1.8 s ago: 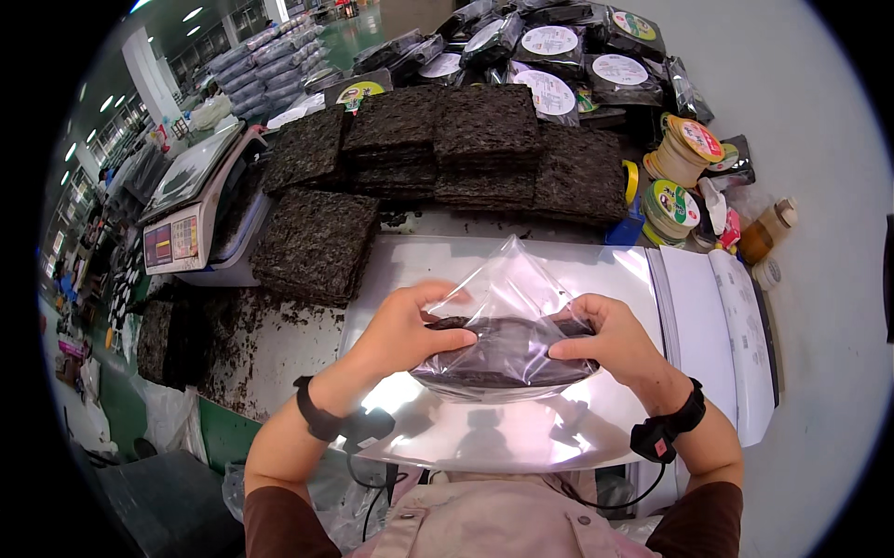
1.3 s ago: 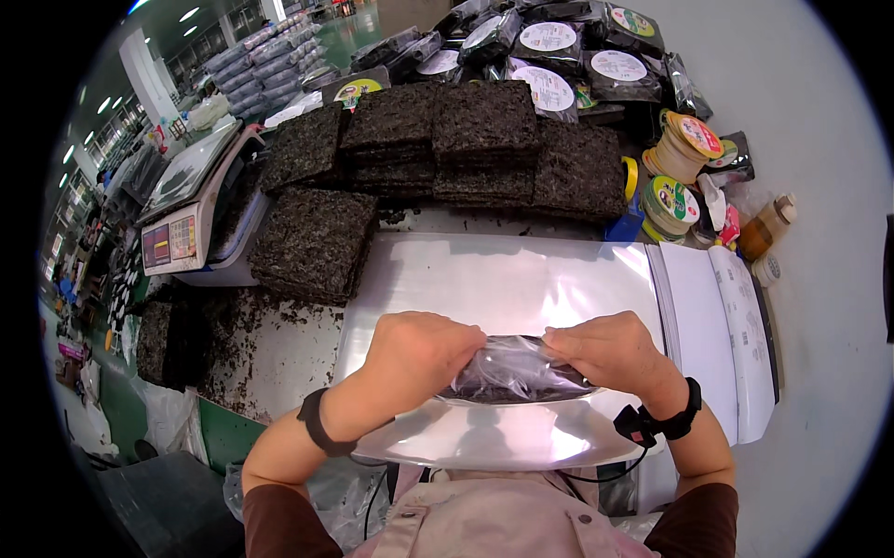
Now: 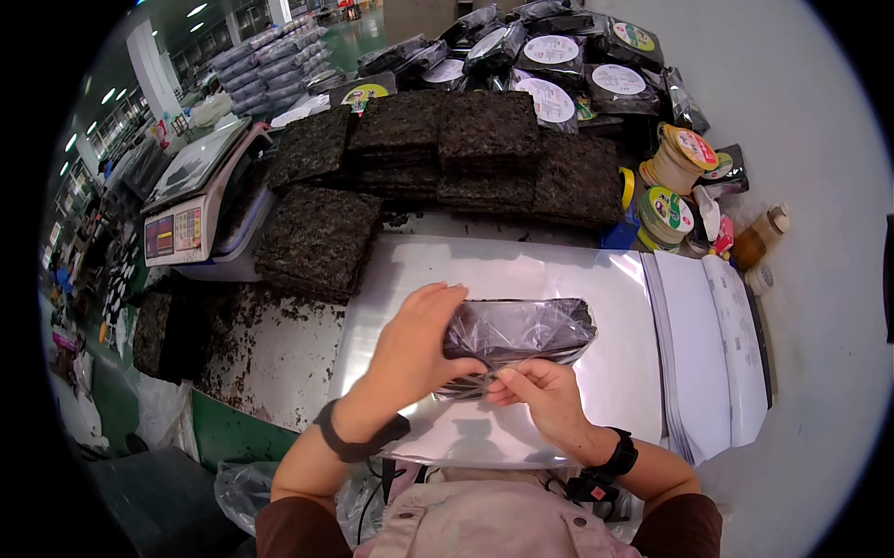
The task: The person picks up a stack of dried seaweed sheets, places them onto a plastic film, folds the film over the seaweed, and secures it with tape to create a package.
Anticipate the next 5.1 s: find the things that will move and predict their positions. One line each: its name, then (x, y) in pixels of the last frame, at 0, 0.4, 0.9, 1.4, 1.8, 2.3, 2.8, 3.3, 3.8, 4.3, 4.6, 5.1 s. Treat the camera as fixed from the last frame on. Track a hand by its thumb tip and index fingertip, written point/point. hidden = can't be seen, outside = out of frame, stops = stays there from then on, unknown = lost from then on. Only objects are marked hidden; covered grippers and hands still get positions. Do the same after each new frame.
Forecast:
film-wrapped seaweed package: (514, 342) (502, 348) (511, 338) (499, 346) (511, 351) (549, 360) (521, 373) (516, 339) (511, 371) (527, 357) (526, 348) (519, 351)
left hand: (475, 353)/(463, 303) (422, 320)/(439, 309) (487, 366)/(489, 317) (485, 395)/(403, 295) (489, 405)/(415, 309) (525, 420)/(462, 316) (520, 407)/(468, 303) (479, 385)/(429, 284) (477, 429)/(469, 367) (507, 450)/(534, 370) (501, 419)/(528, 366) (480, 339)/(479, 312)
right hand: (503, 373)/(493, 378) (505, 382)/(492, 385) (508, 375)/(497, 380) (544, 411)/(542, 373) (627, 389)/(628, 368) (624, 353)/(620, 340) (530, 383)/(521, 373) (683, 298)/(685, 280) (581, 381)/(575, 376) (559, 342)/(572, 302) (551, 294)/(558, 267) (559, 359)/(574, 336)

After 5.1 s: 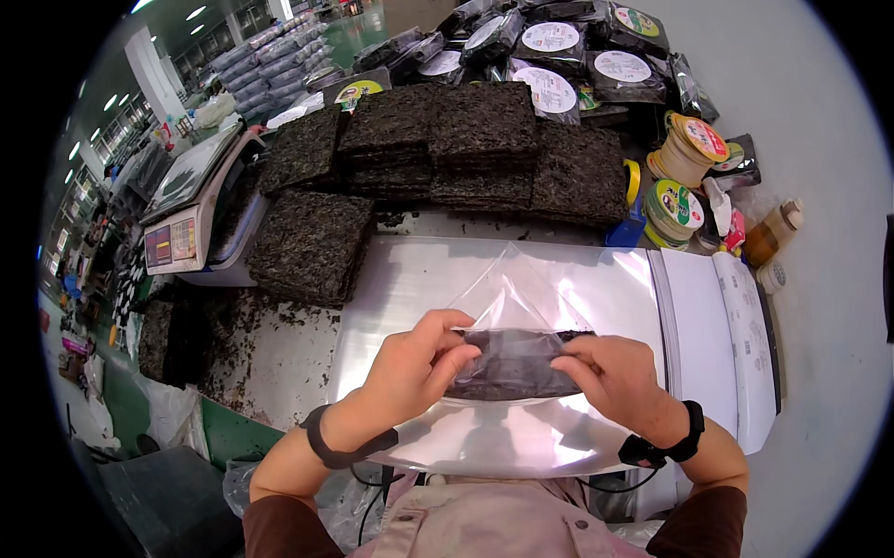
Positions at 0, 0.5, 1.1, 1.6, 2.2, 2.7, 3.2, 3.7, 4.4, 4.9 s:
film-wrapped seaweed package: (511, 364) (508, 358) (504, 361) (505, 340) (514, 339) (525, 342) (521, 340) (524, 339) (497, 344) (505, 349)
left hand: (470, 352)/(469, 323) (479, 327)/(480, 321) (508, 412)/(534, 397) (502, 384)/(519, 341) (493, 348)/(502, 309) (492, 354)/(503, 316) (490, 356)/(500, 319) (494, 340)/(500, 303) (490, 316)/(487, 284) (485, 340)/(498, 298)
right hand: (555, 373)/(571, 349) (543, 330)/(544, 319) (578, 351)/(566, 337) (518, 388)/(504, 392) (511, 360)/(500, 363) (648, 221)/(646, 232) (637, 217)/(637, 216) (638, 241)/(637, 245) (517, 320)/(536, 324) (519, 331)/(542, 344)

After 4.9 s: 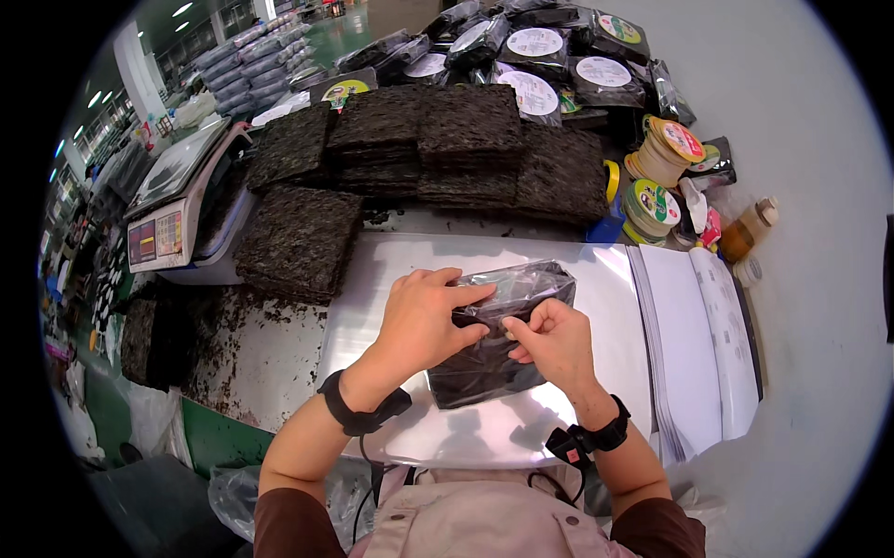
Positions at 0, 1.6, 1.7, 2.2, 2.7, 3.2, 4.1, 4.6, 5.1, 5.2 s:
film-wrapped seaweed package: (496, 338) (444, 329) (444, 329) (444, 330) (422, 354) (468, 357) stops
round white label sticker: hidden hidden hidden hidden hidden (803, 334) (465, 344) (462, 341) (462, 346) (461, 350)
left hand: (476, 330)/(488, 288) (452, 315)/(458, 268) (453, 315)/(458, 268) (453, 308)/(457, 267) (429, 310)/(433, 284) (433, 303)/(436, 300) (445, 306)/(444, 297) (444, 305)/(438, 300) (431, 332)/(434, 299) (403, 318)/(394, 289)
right hand: (509, 320)/(532, 332) (709, 349)/(718, 343) (710, 349)/(718, 344) (731, 342)/(731, 350) (760, 347)/(759, 355) (821, 353)/(819, 358) (496, 394)/(487, 371) (485, 395)/(481, 370) (476, 431)/(463, 413) (498, 407)/(497, 390)

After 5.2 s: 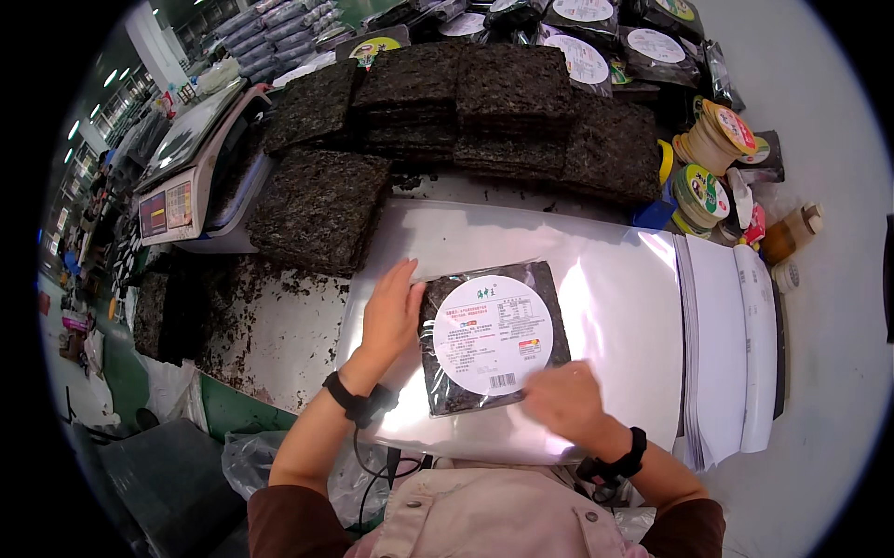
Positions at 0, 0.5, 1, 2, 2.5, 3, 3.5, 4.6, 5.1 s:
film-wrapped seaweed package: (494, 338) (512, 300) (491, 315) (380, 15) stops
stack of dried seaweed sheets: (320, 206) (320, 206) (320, 206) (312, 210) (373, 215) (523, 322) (522, 321) (495, 302) (493, 299)
left hand: (432, 296)/(424, 263) (446, 287)/(416, 235) (428, 310)/(440, 276) (381, 306)/(381, 289) (381, 299)/(380, 277) (448, 271)/(458, 270) (477, 312)/(468, 288) (456, 302)/(452, 278) (456, 301)/(451, 276)
right hand: (529, 402)/(530, 385) (563, 323)/(579, 299) (573, 323)/(582, 297) (373, 187)/(381, 200) (457, 211)/(453, 203) (585, 318)/(586, 303) (564, 325)/(576, 289) (705, 221)/(710, 207) (700, 231)/(702, 213)

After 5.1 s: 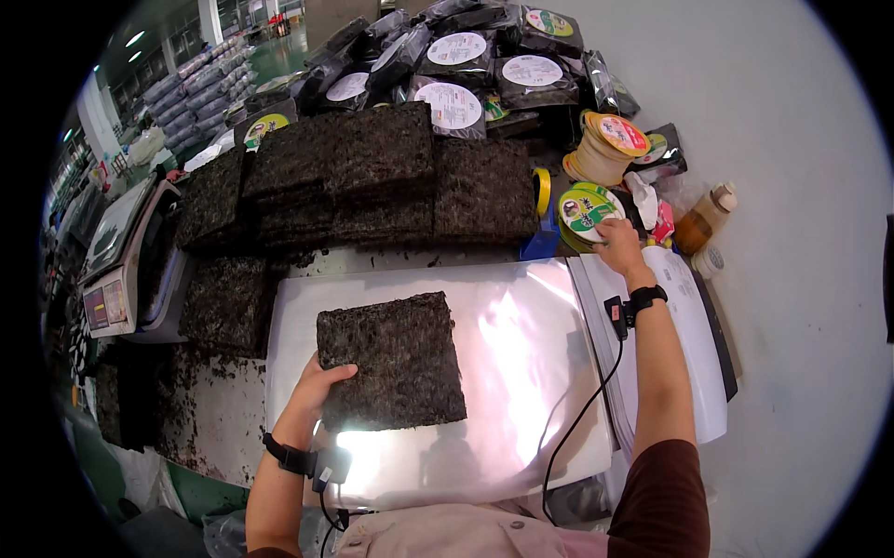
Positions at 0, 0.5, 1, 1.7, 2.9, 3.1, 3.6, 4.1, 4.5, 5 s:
stack of dried seaweed sheets: (390, 361) (348, 332) (323, 308) (387, 362) (404, 380) stops
round green label card: (591, 213) (545, 258) (413, 382) hidden hidden hidden hidden hidden hidden hidden
clear plastic film sheet: (444, 377) (444, 377) (444, 377) (444, 377) (444, 377) (428, 388) (426, 386) (424, 390) (416, 387) (406, 386)
left hand: (355, 368)/(351, 344) (300, 347)/(310, 334) (268, 329)/(286, 322) (343, 366)/(347, 348) (407, 415)/(416, 392) (408, 416)/(415, 393) (409, 414)/(413, 392) (398, 402)/(392, 396) (380, 399)/(371, 399) (423, 303)/(423, 288)
right hand: (598, 247)/(598, 229) (587, 275)/(583, 269) (415, 337)/(416, 331) (471, 332)/(458, 343) (528, 285)/(539, 276) (535, 279)/(542, 272) (543, 297)/(554, 291) (406, 331)/(425, 318) (399, 425)/(400, 372) (392, 452)/(387, 377)

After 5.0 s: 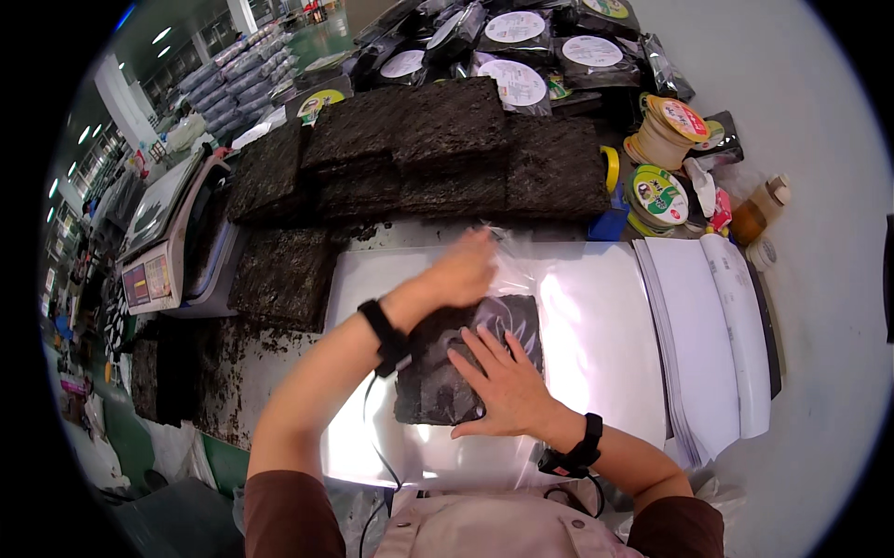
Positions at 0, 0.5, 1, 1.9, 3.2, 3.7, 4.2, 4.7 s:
clear plastic film sheet: (468, 363) (465, 362) (465, 361) (444, 365) (478, 363) (477, 355) stops
left hand: (496, 278)/(495, 263) (530, 240)/(513, 237) (488, 261)/(483, 248) (338, 342)/(336, 354) (473, 399)/(482, 357) (487, 429)/(488, 376) stops
right hand: (455, 430)/(456, 352) (454, 429)/(457, 352) (456, 427)/(460, 350) (460, 426)/(461, 349) (481, 384)/(486, 378) (628, 208)/(628, 212) (619, 210)/(619, 208) (618, 236)/(616, 237)

